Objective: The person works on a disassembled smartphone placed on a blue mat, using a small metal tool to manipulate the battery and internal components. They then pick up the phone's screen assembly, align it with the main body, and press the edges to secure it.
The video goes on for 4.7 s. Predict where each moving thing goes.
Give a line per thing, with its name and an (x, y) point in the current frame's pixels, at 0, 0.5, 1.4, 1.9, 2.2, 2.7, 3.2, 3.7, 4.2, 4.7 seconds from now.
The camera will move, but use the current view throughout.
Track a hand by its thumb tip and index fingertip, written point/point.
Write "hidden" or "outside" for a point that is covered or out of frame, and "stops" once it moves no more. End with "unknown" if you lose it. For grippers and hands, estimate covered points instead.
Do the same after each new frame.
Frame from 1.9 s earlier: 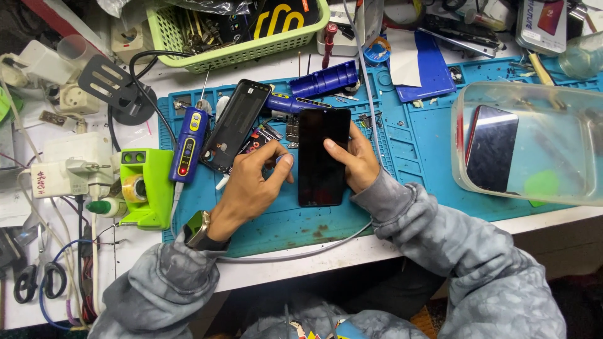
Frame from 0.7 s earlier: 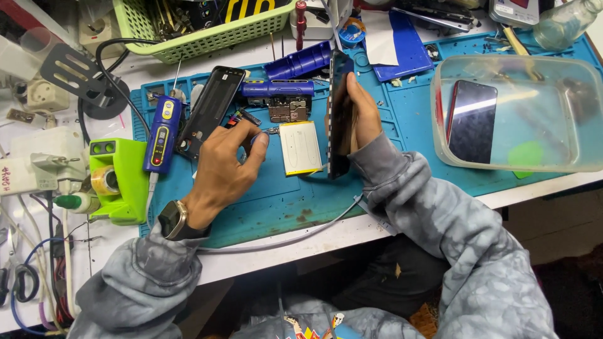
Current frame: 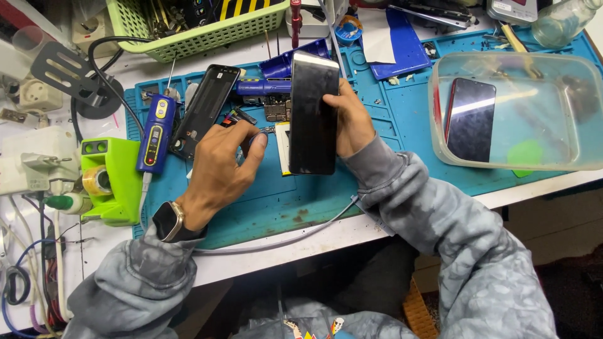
black phone screen panel: (314, 114) (295, 128) (290, 131) (292, 134) (290, 137) (290, 139) (291, 143) (294, 144) (298, 141) (307, 138)
purple plastic opening pick: (256, 140) (254, 139) hidden hidden hidden hidden hidden hidden (266, 174) (266, 174)
left hand: (263, 136)/(261, 143) (259, 135)/(261, 142) (255, 133)/(260, 141) (260, 135)/(262, 141) (261, 137)/(263, 144) (263, 138)/(264, 150) (265, 140)/(268, 151) (266, 146)/(262, 160) (235, 132)/(234, 142) (229, 128)/(228, 135)
right hand: (325, 94)/(324, 89) (308, 114)/(310, 97) (291, 128)/(296, 97) (288, 143)/(289, 109) (287, 144)/(288, 109) (288, 143)/(285, 110) (289, 141)/(287, 107) (295, 140)/(290, 114) (300, 136)/(295, 113) (301, 130)/(300, 116)

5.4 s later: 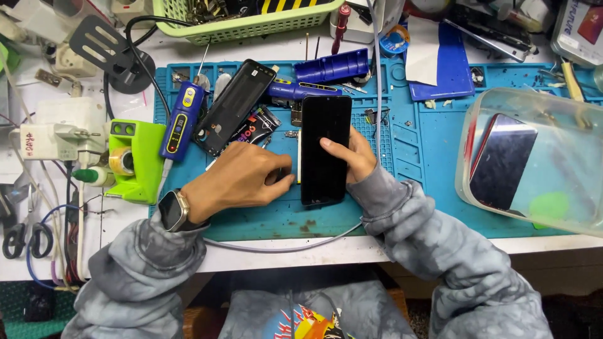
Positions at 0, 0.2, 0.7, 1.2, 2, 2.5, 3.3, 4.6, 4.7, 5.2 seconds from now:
black phone screen panel: (325, 151) (323, 150) (330, 156) (326, 159) (323, 159) (325, 150) (335, 142) (326, 148) (323, 151) (313, 162)
black phone back cover: (234, 106) (234, 106) (239, 98) (205, 65) (270, 77) stops
flat metal pry blade with black and orange label: (221, 85) (221, 85) (221, 85) (221, 85) (225, 100) (238, 114) (285, 162) hidden hidden hidden
left hand: (290, 174)/(287, 177) (288, 178)/(281, 184) (214, 101)/(227, 103) (198, 83)/(193, 71) (229, 116)/(209, 99) (237, 107)/(240, 117) (292, 160)/(292, 167) (290, 153)/(289, 162) (290, 148)/(290, 158) (279, 140)/(284, 154)
right hand: (320, 142)/(321, 122) (319, 141)/(320, 125) (330, 146)/(326, 134) (327, 150)/(323, 136) (320, 151)/(318, 141) (322, 141)/(326, 131) (333, 132)/(340, 124) (322, 142)/(323, 133) (319, 145)/(319, 137) (310, 157)/(309, 150)

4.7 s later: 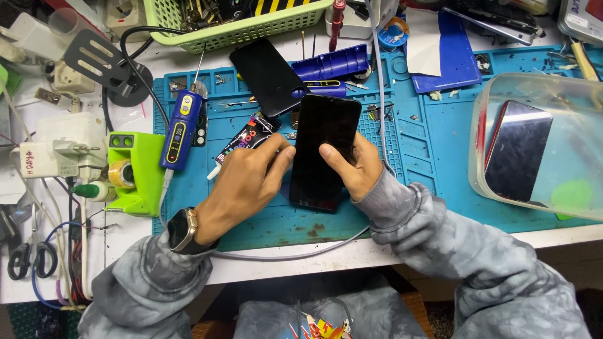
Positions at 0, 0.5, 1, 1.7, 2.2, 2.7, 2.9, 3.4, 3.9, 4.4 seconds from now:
black phone screen panel: (325, 152) (315, 164) (310, 174) (314, 172) (314, 181) (313, 188) (313, 187) (311, 186) (323, 188) (320, 184)
silver phone midframe with black rim: hidden hidden hidden (314, 169) (312, 175) (308, 182) (309, 182) (307, 184) (319, 184) (317, 181)
left hand: (291, 150)/(291, 161) (279, 142)/(285, 157) (270, 139)/(279, 152) (277, 153)/(279, 156) (283, 170)/(286, 169) (286, 184)/(290, 180) (291, 185)/(292, 184) (295, 192)/(297, 186) (295, 199)/(294, 200) (303, 213)/(287, 200)
right hand: (321, 145)/(320, 137) (312, 158)/(310, 151) (307, 170)/(304, 162) (303, 179)/(327, 122) (304, 194)/(320, 152) (295, 212)/(324, 165) (301, 208)/(333, 166) (311, 206)/(344, 169) (315, 209)/(347, 182) (305, 219)/(328, 181)

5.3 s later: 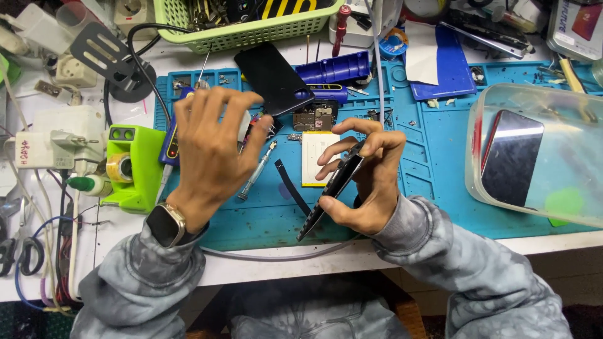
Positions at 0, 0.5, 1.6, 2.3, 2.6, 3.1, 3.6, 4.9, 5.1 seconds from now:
black phone screen panel: (334, 191) (337, 217) (341, 204) (341, 190) (340, 191) (342, 196) (336, 203) (340, 183) (357, 184)
silver phone midframe with black rim: (330, 190) (330, 215) (332, 195) (301, 194) (308, 198) (315, 199) (316, 206) (306, 201) (297, 193)
left hand: (268, 114)/(256, 101) (305, 191)/(311, 162) (316, 222)/(312, 175) (312, 210)/(321, 149) (322, 235)/(317, 153) (335, 254)/(315, 164) (346, 256)/(312, 173) (341, 225)/(306, 172) (315, 206)/(290, 155)
right hand: (321, 198)/(365, 153) (305, 247)/(342, 218) (326, 228)/(343, 193) (349, 194)/(328, 156) (336, 187)/(330, 159) (336, 197)/(328, 176) (333, 201)/(323, 188) (334, 195)/(342, 167) (349, 178)/(359, 142)

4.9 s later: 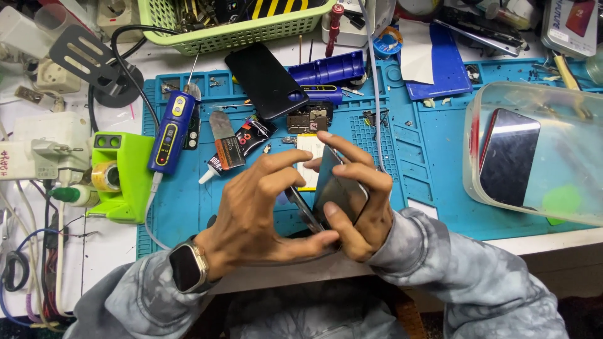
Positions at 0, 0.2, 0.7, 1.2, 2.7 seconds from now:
black phone screen panel: (339, 190) (357, 190) (422, 135) (362, 138) (355, 161)
silver phone midframe with black rim: (304, 209) (295, 201) (227, 167) (238, 174) (324, 124)
left hand: (341, 233)/(303, 180) (314, 213)/(287, 162) (208, 154)/(194, 102) (201, 128)/(221, 88) (227, 113)/(231, 116)
right hand: (333, 203)/(341, 174) (349, 184)/(358, 147) (454, 118)/(471, 83) (376, 95)/(370, 74) (329, 140)/(334, 116)

